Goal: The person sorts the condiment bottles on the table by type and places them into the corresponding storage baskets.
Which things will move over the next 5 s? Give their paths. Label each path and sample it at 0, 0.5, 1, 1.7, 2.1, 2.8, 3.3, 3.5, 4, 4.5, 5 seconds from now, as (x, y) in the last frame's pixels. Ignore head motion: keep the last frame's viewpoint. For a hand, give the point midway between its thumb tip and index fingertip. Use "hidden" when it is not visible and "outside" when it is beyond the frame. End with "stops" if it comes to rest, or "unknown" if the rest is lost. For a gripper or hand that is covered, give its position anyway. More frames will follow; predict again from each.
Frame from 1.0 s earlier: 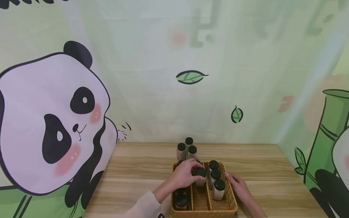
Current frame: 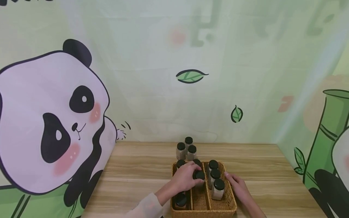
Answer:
black-capped glass spice jar: (181, 151) (181, 151) (181, 151) (181, 151) (181, 151) (180, 154) (178, 155) (177, 155) (180, 146) (192, 155) (199, 172)
left hand: (198, 170) (198, 170) (196, 168) (187, 144) (183, 141) (180, 146) (178, 148) (177, 148) (179, 137) (192, 144) (199, 161)

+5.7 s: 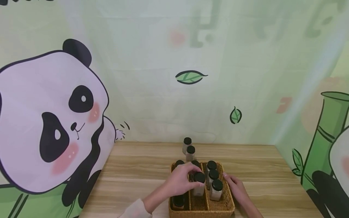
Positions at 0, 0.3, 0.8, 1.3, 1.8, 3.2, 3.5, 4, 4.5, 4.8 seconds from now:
left hand: (199, 173) (198, 177) (198, 180) (198, 180) (197, 179) (190, 157) (189, 156) (187, 153) (187, 149) (188, 147)

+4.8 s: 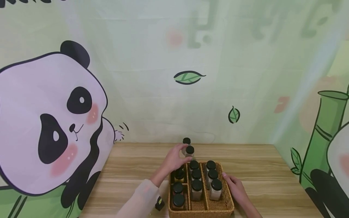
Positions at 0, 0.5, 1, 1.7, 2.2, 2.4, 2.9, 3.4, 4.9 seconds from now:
black-capped glass spice jar: (189, 153) (190, 153) (190, 153) (190, 154) (190, 155) (189, 156) (189, 156) (189, 151) (215, 182)
left hand: (187, 147) (189, 147) (189, 147) (190, 147) (190, 148) (190, 149) (189, 151) (186, 141) (213, 169)

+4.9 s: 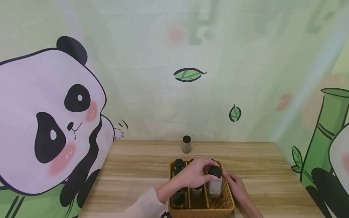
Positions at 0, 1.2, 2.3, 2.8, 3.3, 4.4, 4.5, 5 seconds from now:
black-capped glass spice jar: (215, 180) (219, 201) stops
left hand: (213, 168) (217, 194) (205, 161) (194, 138) (188, 136) (188, 140) (188, 140) (190, 144)

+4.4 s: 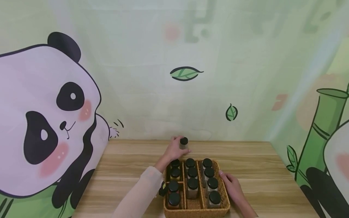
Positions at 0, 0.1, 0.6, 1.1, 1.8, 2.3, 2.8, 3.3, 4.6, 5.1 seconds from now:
black-capped glass spice jar: (184, 145) (184, 145) (185, 149) (186, 152) (189, 144) (202, 162) (205, 181) (203, 185) (201, 196) (199, 193)
left hand: (185, 140) (185, 140) (186, 143) (186, 146) (188, 135) (202, 151) (204, 168) (201, 173) (200, 182) (199, 180)

